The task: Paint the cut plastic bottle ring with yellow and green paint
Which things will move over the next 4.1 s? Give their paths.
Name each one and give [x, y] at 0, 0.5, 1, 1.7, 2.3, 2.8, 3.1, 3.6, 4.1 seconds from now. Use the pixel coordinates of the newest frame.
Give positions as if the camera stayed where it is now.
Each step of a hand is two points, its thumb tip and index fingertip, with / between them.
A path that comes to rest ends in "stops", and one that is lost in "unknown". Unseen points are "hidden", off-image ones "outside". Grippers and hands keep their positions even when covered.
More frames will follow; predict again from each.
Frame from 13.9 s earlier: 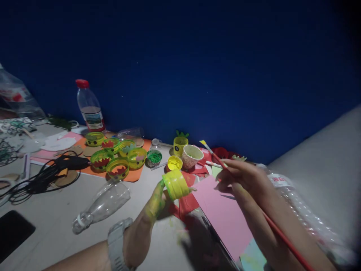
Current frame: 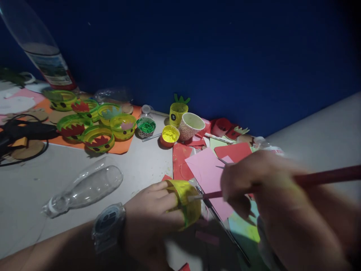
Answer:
yellow painted plastic bottle ring: [186, 203] [186, 205] [186, 206] [185, 197] [165, 170] [169, 173] [169, 176] [179, 180] [174, 179]
red-handled paintbrush: hidden hidden [276, 167] [222, 192] [197, 204] [193, 196] [232, 185] [195, 79] [241, 81]
left hand: outside/[201, 217] outside/[202, 220] outside/[201, 222] [184, 255]/[201, 207] [185, 216]/[183, 186] [183, 215]/[183, 196] [190, 240]/[185, 171] [175, 195]/[175, 183] [170, 196]/[174, 177]

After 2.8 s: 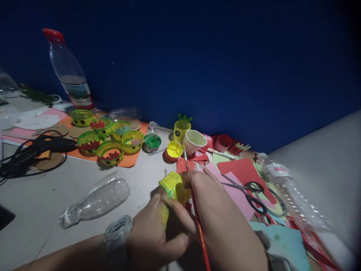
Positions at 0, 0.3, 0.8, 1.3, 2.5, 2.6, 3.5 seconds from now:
yellow painted plastic bottle ring: [174, 188] [174, 191] [183, 196] [178, 194] [182, 206] [182, 205] [183, 208]
red-handled paintbrush: [197, 212] [230, 203] [197, 107] [230, 123] [246, 168] [246, 171] [241, 172]
left hand: [187, 231]/[187, 212] [195, 257]/[189, 187] [179, 211]/[179, 199] [174, 211]/[178, 192] [189, 249]/[198, 219] [188, 260]/[198, 220] [187, 265]/[193, 230]
right hand: [175, 198]/[184, 195] [191, 166]/[190, 164] [154, 128]/[158, 137] [198, 124]/[189, 136] [235, 165]/[219, 181] [230, 165]/[216, 183] [214, 172]/[209, 188]

